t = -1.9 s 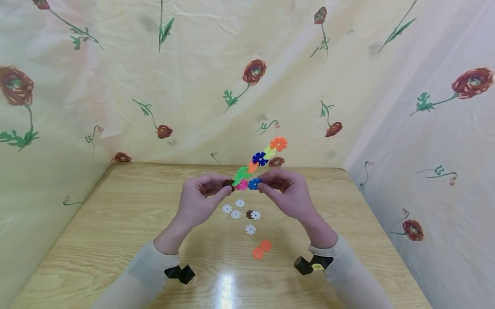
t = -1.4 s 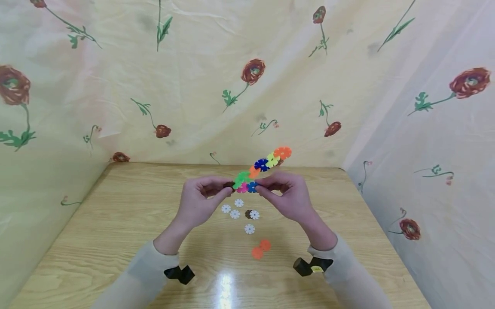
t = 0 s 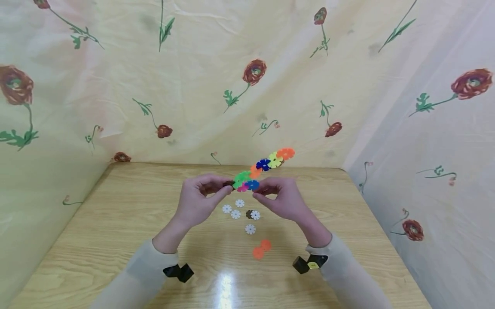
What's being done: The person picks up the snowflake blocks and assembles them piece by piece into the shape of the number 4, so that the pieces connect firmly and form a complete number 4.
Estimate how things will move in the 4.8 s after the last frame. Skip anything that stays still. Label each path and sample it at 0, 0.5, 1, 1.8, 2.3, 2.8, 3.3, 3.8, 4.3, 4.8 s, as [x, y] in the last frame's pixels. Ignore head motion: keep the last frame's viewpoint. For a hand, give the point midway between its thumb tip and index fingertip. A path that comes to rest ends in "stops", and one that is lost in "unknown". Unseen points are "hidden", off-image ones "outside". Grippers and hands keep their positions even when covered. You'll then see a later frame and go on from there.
brown snowflake block: [250, 215] [250, 215] [250, 215] [249, 218] [248, 216] [254, 200] [262, 183] [261, 182] [259, 184] [260, 186]
right hand: [261, 195] [256, 204] [255, 220] [254, 220] [254, 219] [260, 199] [273, 181] [276, 187] [275, 190] [275, 191]

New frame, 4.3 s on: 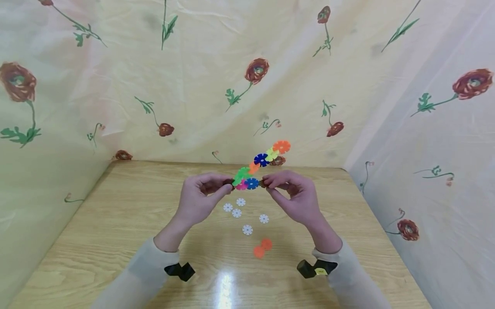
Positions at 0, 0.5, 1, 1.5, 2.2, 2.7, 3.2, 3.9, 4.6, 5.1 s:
multicolored snowflake block assembly: [243, 173] [245, 174] [248, 175] [251, 174] [257, 174] [251, 176] [243, 184] [234, 178] [227, 182] [230, 182]
blue snowflake block: [252, 184] [253, 184] [256, 187] [259, 188] [264, 187] [261, 188] [258, 193] [249, 186] [243, 188] [245, 190]
brown snowflake block: [264, 183] [265, 184] [265, 188] [268, 189] [273, 188] [270, 188] [265, 194] [257, 185] [251, 186] [254, 189]
left hand: [240, 185] [240, 185] [243, 186] [247, 188] [252, 188] [259, 186] [261, 195] [255, 186] [248, 188] [250, 189]
right hand: [277, 189] [278, 190] [277, 195] [281, 195] [286, 195] [283, 194] [277, 201] [272, 191] [268, 213] [270, 217]

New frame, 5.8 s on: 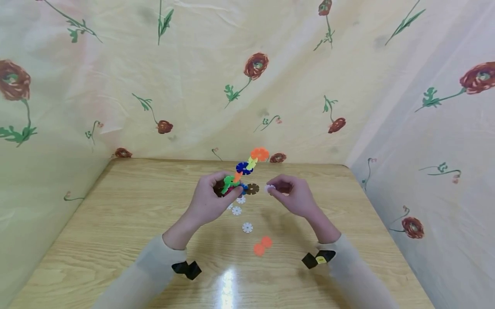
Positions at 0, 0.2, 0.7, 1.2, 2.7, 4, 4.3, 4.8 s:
white snowflake block: [270, 188] [270, 183] [263, 188] [261, 192] [256, 190] stops
orange snowflake block: [266, 242] [266, 242] [266, 242] [266, 242] [266, 242] [273, 224] [282, 197] [271, 192]
right hand: [275, 188] [279, 182] [276, 186] [275, 191] [275, 225] [279, 224] [289, 199] [287, 197]

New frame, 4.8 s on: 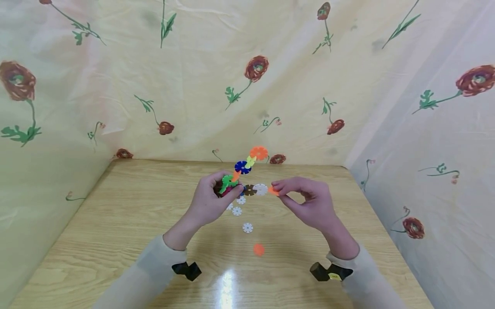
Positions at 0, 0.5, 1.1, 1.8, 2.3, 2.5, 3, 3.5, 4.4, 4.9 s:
right hand: [287, 196] [286, 196] [286, 196] [286, 196] [284, 196] [284, 195] [284, 193] [284, 207] [265, 248] [265, 249]

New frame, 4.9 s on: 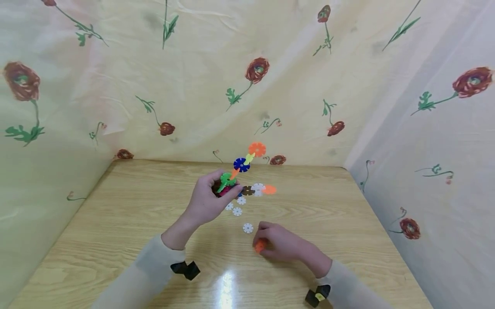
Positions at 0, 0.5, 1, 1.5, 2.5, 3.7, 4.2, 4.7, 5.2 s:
orange snowflake block: [261, 245] [273, 216] [284, 189] [280, 188] [277, 188] [276, 188] [282, 183] [278, 186] [278, 184]
right hand: [265, 250] [277, 219] [291, 188] [288, 188] [286, 192] [284, 190] [289, 183] [287, 188] [285, 183]

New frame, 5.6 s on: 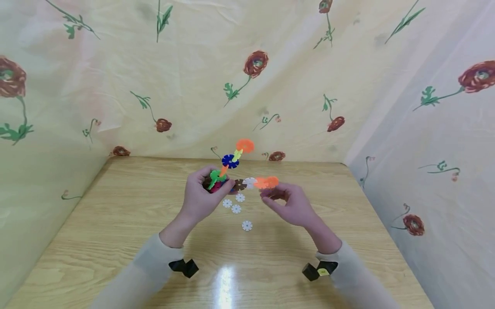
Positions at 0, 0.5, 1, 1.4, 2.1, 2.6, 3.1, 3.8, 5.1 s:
multicolored snowflake block assembly: [216, 175] [217, 175] [218, 175] [218, 175] [217, 175] [224, 178] [231, 175] [250, 165] [255, 161]
blue snowflake block: hidden hidden hidden hidden [231, 186] [234, 190] [234, 190] [240, 176] [243, 171]
brown snowflake block: [240, 185] [240, 184] [241, 185] [240, 185] [240, 185] [244, 189] [242, 194] [245, 185] [245, 183]
white snowflake block: [250, 183] [251, 183] [251, 183] [251, 183] [250, 183] [255, 188] [250, 199] [252, 190] [250, 191]
orange snowflake block: [261, 183] [262, 183] [263, 183] [263, 183] [262, 182] [265, 189] [261, 206] [257, 201] [251, 203]
orange snowflake block: [272, 182] [273, 182] [274, 182] [274, 182] [272, 182] [274, 189] [266, 210] [260, 207] [254, 212]
white snowflake block: [247, 225] [247, 225] [246, 230] [248, 230] [265, 201] [282, 177] [258, 195] [259, 188] [254, 190]
left hand: [239, 183] [239, 182] [239, 182] [239, 182] [236, 182] [241, 185] [241, 179] [255, 187] [255, 187]
right hand: [270, 197] [254, 224] [253, 230] [255, 230] [271, 203] [288, 179] [265, 197] [265, 188] [267, 191]

